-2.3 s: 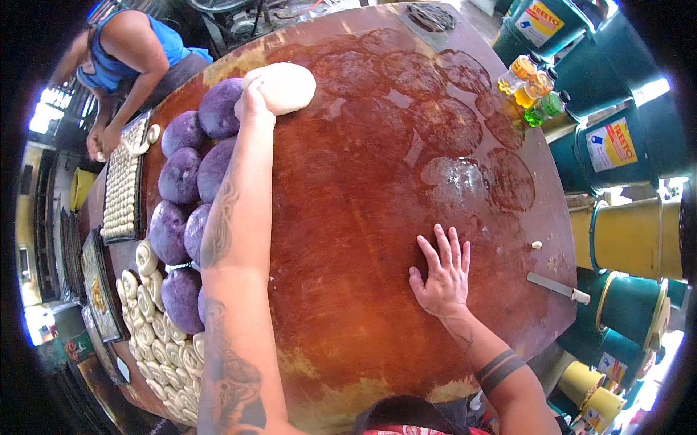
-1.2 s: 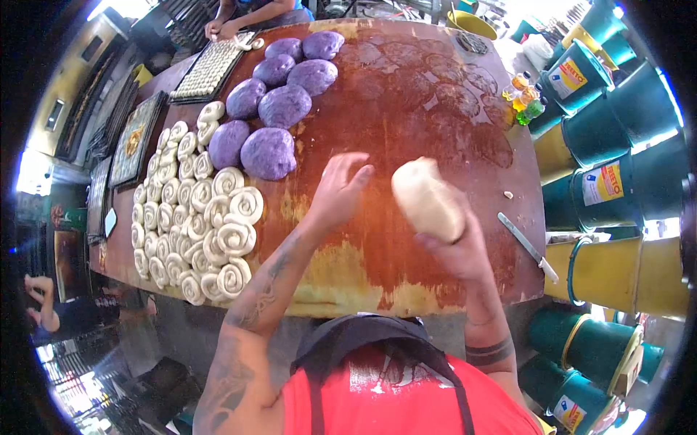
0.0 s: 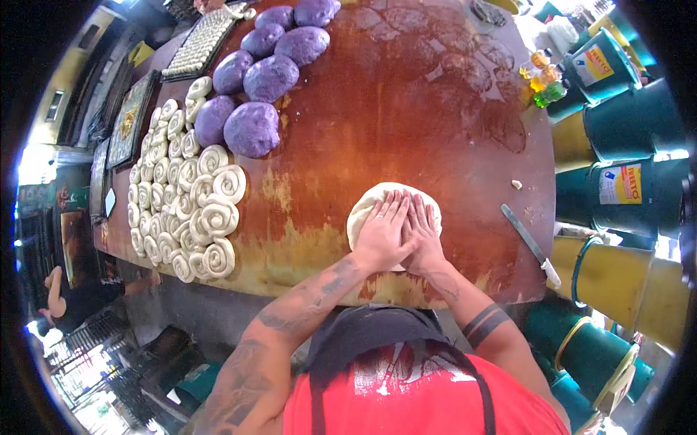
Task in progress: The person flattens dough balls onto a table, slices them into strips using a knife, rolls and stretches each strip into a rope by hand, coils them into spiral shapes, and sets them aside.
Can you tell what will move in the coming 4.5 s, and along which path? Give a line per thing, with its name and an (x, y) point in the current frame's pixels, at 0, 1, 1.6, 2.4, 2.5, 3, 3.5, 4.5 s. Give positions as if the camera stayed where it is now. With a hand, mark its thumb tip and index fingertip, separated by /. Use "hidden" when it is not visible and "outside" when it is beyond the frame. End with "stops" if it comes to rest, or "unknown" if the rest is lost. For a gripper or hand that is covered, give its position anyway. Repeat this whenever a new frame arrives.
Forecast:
left hand: (417, 236)/(404, 197) (405, 226)/(402, 195) (368, 229)/(362, 201) (361, 245)/(356, 234) (385, 255)/(380, 225) (421, 283)/(421, 237) (446, 226)/(423, 193) (386, 198)/(370, 172)
right hand: (397, 240)/(401, 200) (408, 223)/(413, 187) (371, 224)/(369, 183) (366, 241)/(375, 210) (378, 251)/(384, 220) (408, 263)/(422, 232) (420, 228)/(425, 195) (381, 201)/(378, 170)

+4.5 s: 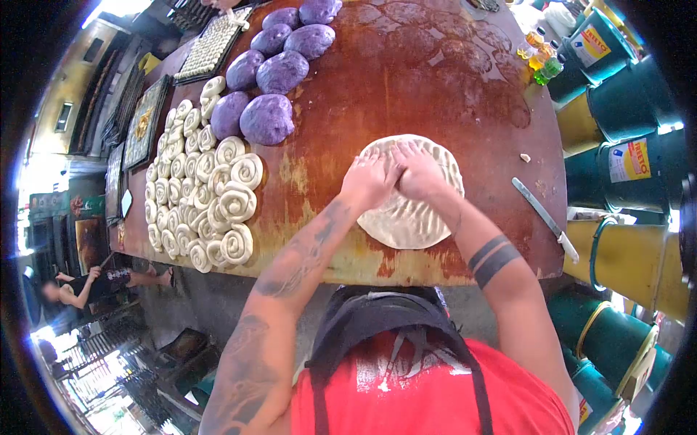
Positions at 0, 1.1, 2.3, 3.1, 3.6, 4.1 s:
left hand: (400, 175)/(383, 153) (404, 263)/(402, 220) (429, 226)/(426, 179) (411, 180)/(398, 142) (377, 198)/(368, 160) (363, 229)/(357, 186)
right hand: (396, 177)/(391, 149) (397, 248)/(414, 217) (431, 209)/(438, 175) (413, 168)/(411, 141) (377, 199)/(377, 162) (365, 220)/(370, 184)

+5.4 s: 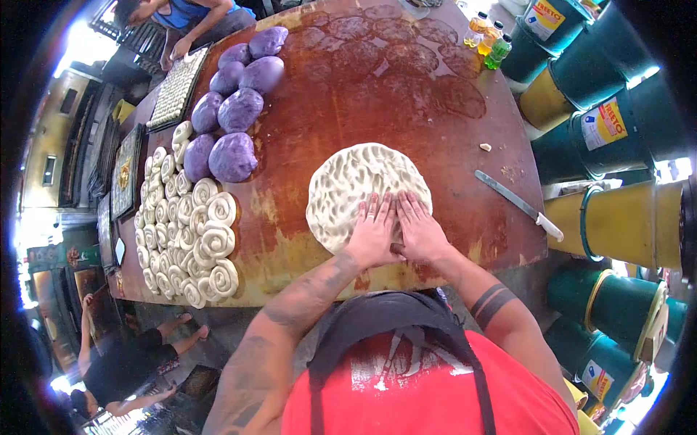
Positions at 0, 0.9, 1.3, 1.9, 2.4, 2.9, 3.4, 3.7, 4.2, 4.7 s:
white-handled knife: (521, 203) (521, 203) (521, 203) (521, 203) (521, 203) (518, 202) (531, 230) (528, 230) (503, 210) (411, 180)
left hand: (400, 249)/(393, 202) (379, 186)/(368, 150) (359, 204)/(341, 164) (343, 239)/(327, 199) (356, 240)/(343, 219) (412, 273)/(415, 245) (439, 207)/(420, 177) (432, 184)/(407, 152) (425, 181)/(404, 149) (433, 247)/(429, 215)
right hand: (399, 231)/(401, 200) (377, 179)/(382, 144) (357, 195)/(352, 165) (356, 232)/(347, 205) (372, 247)/(371, 229) (528, 218)/(529, 200) (530, 239)/(533, 223) (526, 241)/(528, 227) (508, 235)/(506, 216) (432, 189)/(419, 177)

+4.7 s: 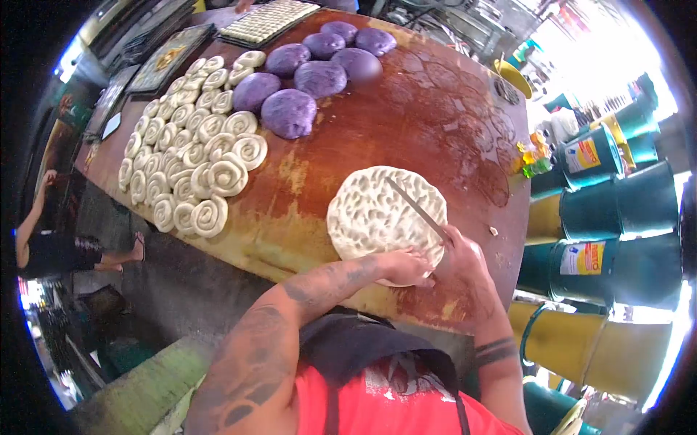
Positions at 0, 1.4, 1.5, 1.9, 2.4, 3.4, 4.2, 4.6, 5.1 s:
white-handled knife: (436, 226) (486, 234) (516, 250) (386, 216) (509, 278) (495, 276) (488, 279) stops
white dough strip: hidden hidden hidden hidden hidden hidden (406, 193) (393, 203) (408, 170)
left hand: (426, 288)/(429, 261) (327, 209)/(317, 192) (327, 209)/(317, 192) (317, 203)/(300, 181) (319, 202)/(306, 182) (320, 201)/(310, 185) (403, 184)/(404, 174) (371, 216)/(378, 198) (368, 155)/(367, 145)
right hand: (450, 241)/(444, 227) (496, 246)/(479, 223) (517, 258)/(502, 235) (393, 220)/(365, 207) (513, 288)/(498, 264) (494, 300)/(495, 280) (419, 187)/(415, 194) (414, 226)/(417, 204) (439, 182)/(442, 179)

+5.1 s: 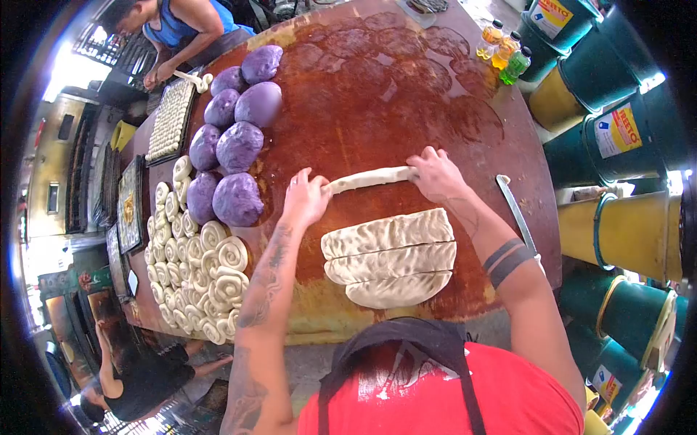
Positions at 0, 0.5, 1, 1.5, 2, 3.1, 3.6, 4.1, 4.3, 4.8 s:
white dough strip: (388, 233) (383, 233) (386, 235) (389, 253) (375, 210) stops
white dough strip: (390, 262) (390, 262) (390, 262) (390, 262) (390, 262) (387, 266) (385, 272) (380, 258) (372, 247) (370, 233)
left hand: (325, 189)/(319, 178) (361, 258)/(357, 229) (381, 241)/(379, 219) (362, 259)/(355, 250) (331, 219)/(322, 213) (376, 268)/(379, 246) (354, 285)/(348, 277) (337, 268)/(334, 264) (321, 257)/(317, 250) (387, 309)/(386, 282)
right hand: (409, 171)/(412, 163) (413, 244)/(409, 222) (392, 231)/(389, 208) (424, 254)/(425, 243) (421, 205)/(429, 198) (391, 262)/(386, 244) (418, 274)/(423, 262) (422, 260)/(425, 250) (431, 246)/(432, 233) (409, 304)/(406, 290)

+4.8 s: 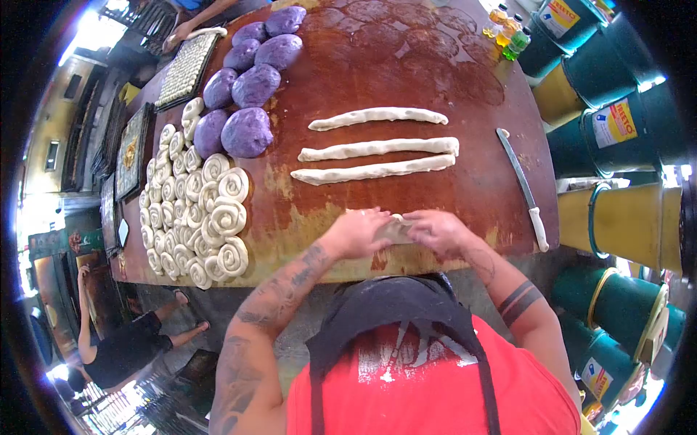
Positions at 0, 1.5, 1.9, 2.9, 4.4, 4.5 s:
white dough strip: (396, 226) (390, 242) (391, 211) (403, 261) (388, 258) (383, 226)
left hand: (389, 242)/(389, 217) (377, 263)/(384, 234) (373, 201)/(362, 167) (336, 265)/(313, 243) (326, 270)/(316, 244) (299, 209)/(280, 190)
right hand: (412, 238)/(408, 227) (375, 255)/(387, 226) (420, 195)/(435, 175) (459, 258)/(480, 228) (436, 264)/(442, 239) (459, 201)/(466, 181)

